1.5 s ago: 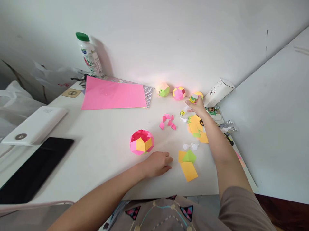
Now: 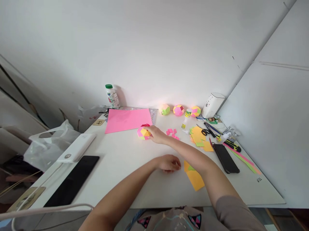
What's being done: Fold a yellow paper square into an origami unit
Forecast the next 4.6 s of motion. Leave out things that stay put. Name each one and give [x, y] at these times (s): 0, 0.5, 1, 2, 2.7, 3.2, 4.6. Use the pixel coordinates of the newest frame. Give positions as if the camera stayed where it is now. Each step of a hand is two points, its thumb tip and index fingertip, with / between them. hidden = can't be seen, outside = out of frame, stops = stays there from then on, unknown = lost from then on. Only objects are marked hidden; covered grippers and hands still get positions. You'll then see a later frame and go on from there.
open pink and yellow origami ball: [144, 132] [138, 130] stops
yellow paper square: [196, 180] [196, 180] [187, 171] [179, 153] [176, 153] [175, 152] [173, 152]
green and yellow paper squares: [189, 167] [189, 167] [185, 165] [177, 146] [174, 145] stops
bunch of pink origami units: [172, 133] [172, 133] [172, 132] [155, 131] stops
left hand: [180, 169]/[180, 169] [174, 158]/[174, 160] [177, 148]/[178, 139] [165, 161]/[170, 151] [170, 163]/[175, 160] [168, 157]/[173, 155] [167, 154]/[171, 151]
right hand: [149, 137]/[142, 129] [162, 147]/[159, 143] [181, 171]/[180, 158] [179, 141]/[176, 144] [193, 149]/[194, 142] [183, 143]/[185, 134] [175, 148]/[178, 152]

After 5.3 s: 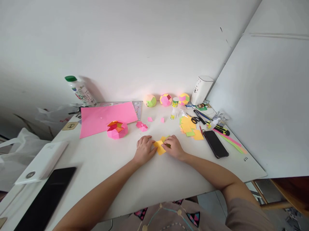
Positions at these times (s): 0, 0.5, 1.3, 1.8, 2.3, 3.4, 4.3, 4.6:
left hand: [156, 147]/[155, 143] [158, 144]/[155, 150] [158, 147]/[159, 148] [158, 147]/[158, 150] [158, 147]/[156, 151] [156, 144]/[155, 149] [156, 147]/[161, 146] [159, 147]/[160, 150]
right hand: [162, 144]/[164, 147] [163, 141]/[162, 146] [164, 142]/[164, 143] [164, 142]/[163, 144] [163, 142]/[166, 146] [165, 143]/[162, 141] [161, 145]/[163, 145] [161, 146]/[162, 141]

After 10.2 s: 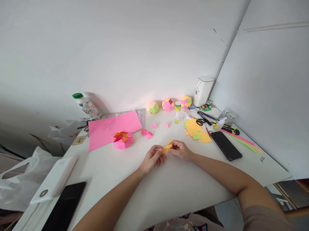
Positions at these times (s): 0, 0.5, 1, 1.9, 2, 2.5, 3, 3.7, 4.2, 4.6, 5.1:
yellow paper square: [167, 149] [167, 151] [164, 152] [162, 152] [162, 152] [162, 152] [161, 153] [164, 149] stops
left hand: [163, 148]/[163, 151] [163, 148]/[164, 151] [161, 146]/[159, 152] [158, 144]/[157, 151] [157, 144]/[157, 151] [157, 144]/[157, 150] [157, 143]/[156, 150] [163, 149]/[164, 151] [167, 152]/[166, 152] stops
right hand: [169, 150]/[168, 148] [169, 151]/[167, 150] [167, 157]/[167, 148] [167, 156]/[167, 158] [167, 156]/[166, 158] [167, 157]/[166, 158] [167, 157]/[166, 159] [167, 154]/[168, 154] [167, 150]/[168, 151] stops

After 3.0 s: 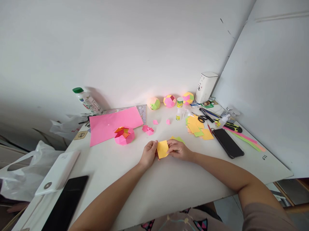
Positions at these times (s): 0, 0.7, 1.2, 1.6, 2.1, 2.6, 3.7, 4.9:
yellow paper square: [163, 149] [165, 145] [165, 144] [165, 144] [165, 145] [164, 144] [166, 146] [166, 143]
left hand: [158, 140]/[157, 147] [165, 145]/[165, 147] [168, 149]/[167, 148] [168, 148]/[166, 148] [169, 148]/[166, 149] [167, 148]/[166, 149] [168, 149]/[165, 152] [167, 149]/[164, 150]
right hand: [168, 153]/[167, 155] [169, 150]/[169, 151] [168, 146]/[169, 147] [168, 146]/[170, 147] [169, 146]/[170, 148] [168, 146]/[170, 142] [169, 151]/[171, 150] [170, 145]/[174, 143]

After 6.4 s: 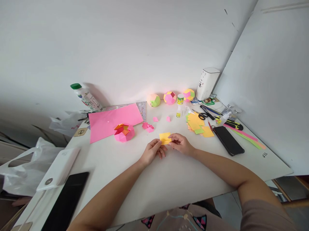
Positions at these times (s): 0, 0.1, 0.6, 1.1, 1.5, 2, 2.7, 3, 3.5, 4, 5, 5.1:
yellow paper square: [165, 139] [165, 139] [163, 142] [165, 143] [164, 145] [164, 139] [164, 142] stops
left hand: [162, 141]/[163, 144] [161, 140]/[162, 145] [160, 138]/[161, 144] [163, 140]/[164, 145] [167, 148]/[166, 148] [164, 142]/[164, 144] [162, 139]/[159, 144] [162, 139]/[160, 146] [166, 143]/[166, 149] [167, 146]/[166, 147] stops
right hand: [169, 144]/[168, 139] [169, 145]/[167, 140] [168, 148]/[168, 150] [168, 146]/[167, 145] [169, 145]/[169, 143] [168, 148]/[165, 145] [168, 149]/[165, 147] [167, 149]/[166, 147] [167, 148]/[168, 148] [168, 146]/[170, 146] stops

